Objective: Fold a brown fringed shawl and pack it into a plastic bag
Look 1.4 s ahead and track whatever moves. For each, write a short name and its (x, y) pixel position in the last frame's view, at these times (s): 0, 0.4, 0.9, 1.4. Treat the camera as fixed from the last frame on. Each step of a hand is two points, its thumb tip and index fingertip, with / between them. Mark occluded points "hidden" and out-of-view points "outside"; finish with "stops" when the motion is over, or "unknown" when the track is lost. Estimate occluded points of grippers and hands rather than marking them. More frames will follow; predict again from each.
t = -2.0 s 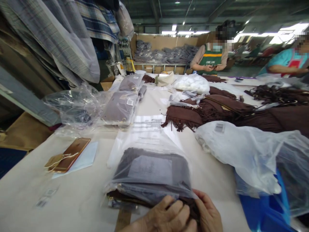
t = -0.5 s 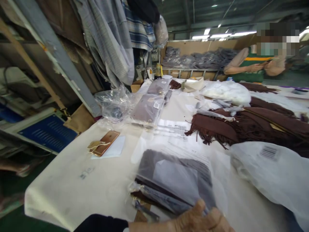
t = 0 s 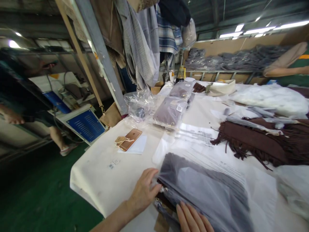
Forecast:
folded brown fringed shawl: (200, 198) (200, 198) (196, 190) (201, 173)
translucent plastic packing bag: (205, 192) (203, 189) (199, 179) (200, 167)
left hand: (155, 184)/(159, 171) (154, 174)/(161, 168) (152, 173)/(154, 178) (155, 184)/(162, 180)

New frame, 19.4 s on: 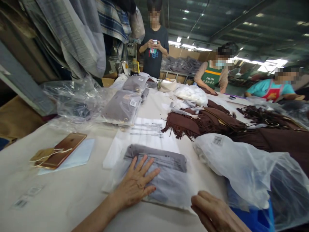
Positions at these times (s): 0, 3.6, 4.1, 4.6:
folded brown fringed shawl: (157, 175) (152, 175) (152, 173) (141, 171)
translucent plastic packing bag: (155, 179) (152, 177) (152, 175) (141, 172)
left hand: (153, 188)/(160, 171) (131, 180)/(137, 165) (135, 188)/(132, 158) (136, 187)/(129, 155)

